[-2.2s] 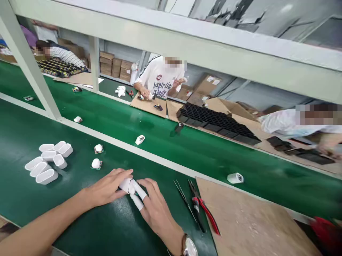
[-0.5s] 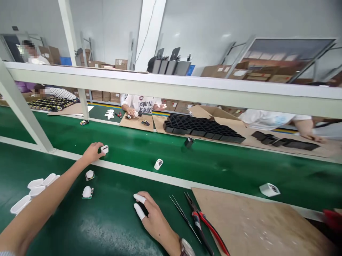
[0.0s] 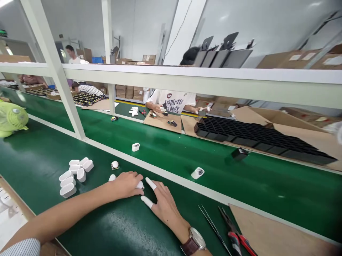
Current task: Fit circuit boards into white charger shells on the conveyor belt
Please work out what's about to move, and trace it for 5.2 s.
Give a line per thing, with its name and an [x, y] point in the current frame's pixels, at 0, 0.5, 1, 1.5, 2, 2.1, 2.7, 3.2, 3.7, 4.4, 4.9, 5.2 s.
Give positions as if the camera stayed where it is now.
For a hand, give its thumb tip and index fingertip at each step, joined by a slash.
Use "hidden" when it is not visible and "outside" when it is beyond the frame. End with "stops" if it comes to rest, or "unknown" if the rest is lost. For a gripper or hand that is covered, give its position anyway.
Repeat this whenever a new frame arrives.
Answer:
white charger shell: [84, 161] [85, 164] [136, 194] [134, 196] [133, 197] [132, 198] [134, 201] [133, 199] [135, 200] [149, 175] [145, 148] [145, 148]
white charger shell: [88, 166] [88, 166] [88, 166] [88, 166] [88, 166] [88, 166] [88, 166] [88, 166] [88, 166] [88, 166] [85, 163] [83, 162]
circuit board with white top: [140, 185] [147, 191] [147, 191] [137, 185] [137, 197] [138, 197] [131, 196] [131, 191] [132, 195] hidden hidden hidden
circuit board with white top: [98, 139] [98, 139] [98, 139] [98, 139] [98, 139] [98, 139] [98, 139] [98, 139] [98, 139] [98, 139] [98, 139] [113, 156]
left hand: [141, 192]/[140, 180] [91, 166]/[86, 169] [141, 202]/[135, 205] [142, 217]/[142, 191] [133, 207]/[139, 186] [135, 206]/[138, 185] [132, 209]/[143, 191] [133, 208]/[145, 199] [139, 215]/[144, 202] [145, 179]/[144, 182] [121, 146]/[121, 142] [88, 159]/[86, 157]
right hand: [145, 194]/[146, 179] [136, 190]/[136, 186] [152, 204]/[145, 186] [147, 212]/[143, 190] [149, 202]/[145, 189] [152, 201]/[150, 189] [151, 216]/[147, 198] [153, 216]/[144, 195] [140, 219]/[139, 204] [157, 194]/[153, 185] [151, 181]/[147, 172] [138, 156]/[133, 150]

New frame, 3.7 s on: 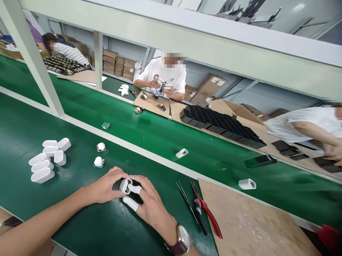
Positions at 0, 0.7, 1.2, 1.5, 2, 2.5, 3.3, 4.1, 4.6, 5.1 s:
white charger shell: [126, 186] [144, 160] [260, 190] stops
white charger shell: [64, 144] [64, 144] [61, 144] [60, 144] [123, 168] [126, 181] [126, 182] [125, 183] [126, 182] [129, 184]
circuit board with white top: [106, 126] [106, 126] [106, 126] [116, 144] [136, 181] [137, 181] [139, 181] [139, 188] [142, 185] [141, 188]
left hand: [125, 194]/[131, 182] [133, 161]/[132, 163] [109, 126]/[108, 122] [68, 141]/[65, 138] [121, 166]/[126, 162] [124, 189]/[129, 172] [121, 190]/[131, 172] [122, 186]/[132, 167] [123, 189]/[130, 166] [123, 186]/[134, 169]
right hand: [127, 197]/[127, 185] [144, 174]/[140, 166] [139, 162]/[136, 154] [126, 138]/[121, 131] [141, 176]/[137, 175] [139, 187]/[133, 179] [141, 185]/[137, 174] [141, 195]/[138, 185] [145, 191]/[144, 180] [143, 195]/[142, 186]

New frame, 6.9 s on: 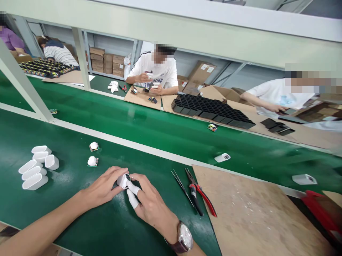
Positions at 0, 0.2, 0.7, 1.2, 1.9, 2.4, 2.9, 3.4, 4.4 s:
white charger shell: [122, 181] [120, 182] [108, 187] [103, 187] [128, 159] [134, 126] stops
white charger shell: [52, 162] [52, 162] [52, 162] [52, 162] [52, 162] [52, 162] [52, 162] [50, 161] [122, 177]
circuit board with white top: [53, 112] [53, 112] [53, 112] [53, 112] [53, 112] [95, 148] [131, 180] [129, 175] [127, 176]
left hand: [122, 184]/[128, 169] [121, 183]/[125, 166] [118, 190]/[126, 162] [117, 189]/[126, 162] [124, 157]/[123, 159] [98, 116]/[95, 114] [131, 164]/[127, 167] [57, 163]/[50, 164] [123, 191]/[126, 166]
right hand: [133, 191]/[127, 187] [128, 188]/[122, 178] [125, 188]/[118, 181] [124, 184]/[119, 178] [137, 168]/[132, 162] [137, 168]/[132, 162] [133, 175]/[131, 162] [129, 178]/[127, 172] [136, 190]/[133, 169]

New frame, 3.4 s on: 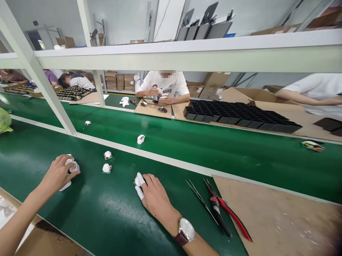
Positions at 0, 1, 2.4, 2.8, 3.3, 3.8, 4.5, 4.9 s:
white charger shell: [74, 167] [133, 185] [131, 190] [131, 190] stops
circuit board with white top: [138, 181] [134, 178] [121, 186] [123, 184] [127, 182] hidden hidden hidden
circuit board with white top: [88, 123] [88, 123] [88, 123] [88, 123] [88, 123] [88, 123] [88, 123] [146, 135]
left hand: [79, 169]/[73, 170] [135, 199]/[137, 174] [135, 197]/[138, 186] [135, 197]/[139, 185] [135, 198]/[139, 186] [135, 197]/[134, 189] [130, 199]/[131, 187] [145, 143]/[149, 134]
right hand: [141, 187]/[139, 181] [148, 199]/[144, 177] [145, 198]/[136, 190] [144, 197]/[141, 200] [142, 195]/[136, 190] [134, 196]/[130, 185] [132, 195]/[131, 186] [132, 197]/[132, 193]

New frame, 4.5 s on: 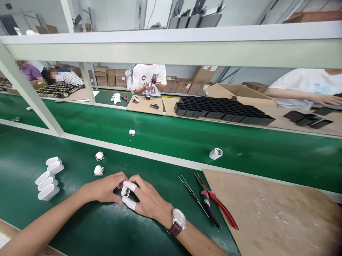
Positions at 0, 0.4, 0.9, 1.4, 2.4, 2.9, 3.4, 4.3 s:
white charger shell: [126, 191] [130, 188] [135, 187] [130, 190] [130, 191] [130, 185] [121, 132] [155, 144]
white charger shell: [48, 192] [48, 192] [48, 192] [48, 192] [48, 192] [48, 192] [62, 187] [85, 178]
white charger shell: [46, 183] [46, 183] [46, 183] [46, 183] [46, 183] [46, 183] [59, 181] [79, 176]
white charger shell: [43, 178] [43, 178] [43, 178] [43, 178] [43, 178] [43, 178] [43, 178] [72, 174]
white charger shell: [55, 167] [55, 167] [55, 167] [55, 167] [55, 167] [55, 167] [55, 167] [80, 166]
white charger shell: [52, 161] [52, 161] [52, 161] [52, 161] [52, 161] [52, 161] [52, 161] [81, 159]
circuit board with white top: [132, 132] [140, 132] [146, 148] [120, 166] [120, 166] [120, 166] [120, 166] [121, 169]
left hand: [124, 201]/[125, 188] [137, 141]/[141, 132] [134, 147]/[143, 146] [143, 155]/[147, 146] [126, 189]/[127, 180] [127, 189]/[127, 194] [115, 136]/[115, 133] [82, 189]/[84, 159]
right hand: [125, 197]/[124, 187] [126, 199]/[125, 195] [131, 195]/[130, 191] [129, 195]/[126, 182] [130, 197]/[130, 173] [138, 193]/[137, 169] [140, 188]/[137, 173] [122, 175]/[120, 162]

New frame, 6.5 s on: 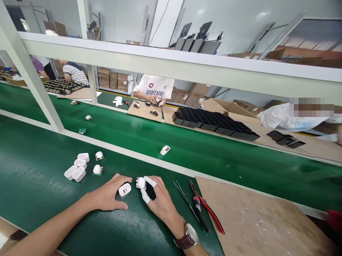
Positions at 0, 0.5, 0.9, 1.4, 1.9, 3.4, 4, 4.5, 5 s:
white charger shell: [125, 190] [122, 195] [125, 191] [126, 192] [128, 194] [166, 147] stops
circuit board with white top: [141, 183] [137, 188] [132, 193] [130, 194] [128, 196] hidden hidden hidden hidden
circuit board with white top: [89, 117] [89, 117] [89, 117] [89, 117] [89, 117] [131, 126] [146, 154] [140, 157] [121, 164]
circuit board with white top: [82, 131] [82, 131] [82, 131] [82, 131] [82, 131] hidden [135, 145] stops
left hand: [127, 207]/[133, 182] [124, 215]/[130, 191] [130, 200]/[130, 185] [129, 200]/[130, 187] [129, 202]/[133, 193] [131, 130]/[125, 124] [139, 159]/[143, 149] [84, 167]/[88, 150] [77, 179]/[83, 168]
right hand: [145, 187]/[143, 177] [142, 194]/[140, 183] [138, 200]/[134, 189] [137, 201]/[132, 193] [127, 203]/[128, 190] [148, 175]/[144, 170] [146, 174]/[144, 171] [133, 159]/[140, 146] [120, 170]/[119, 158]

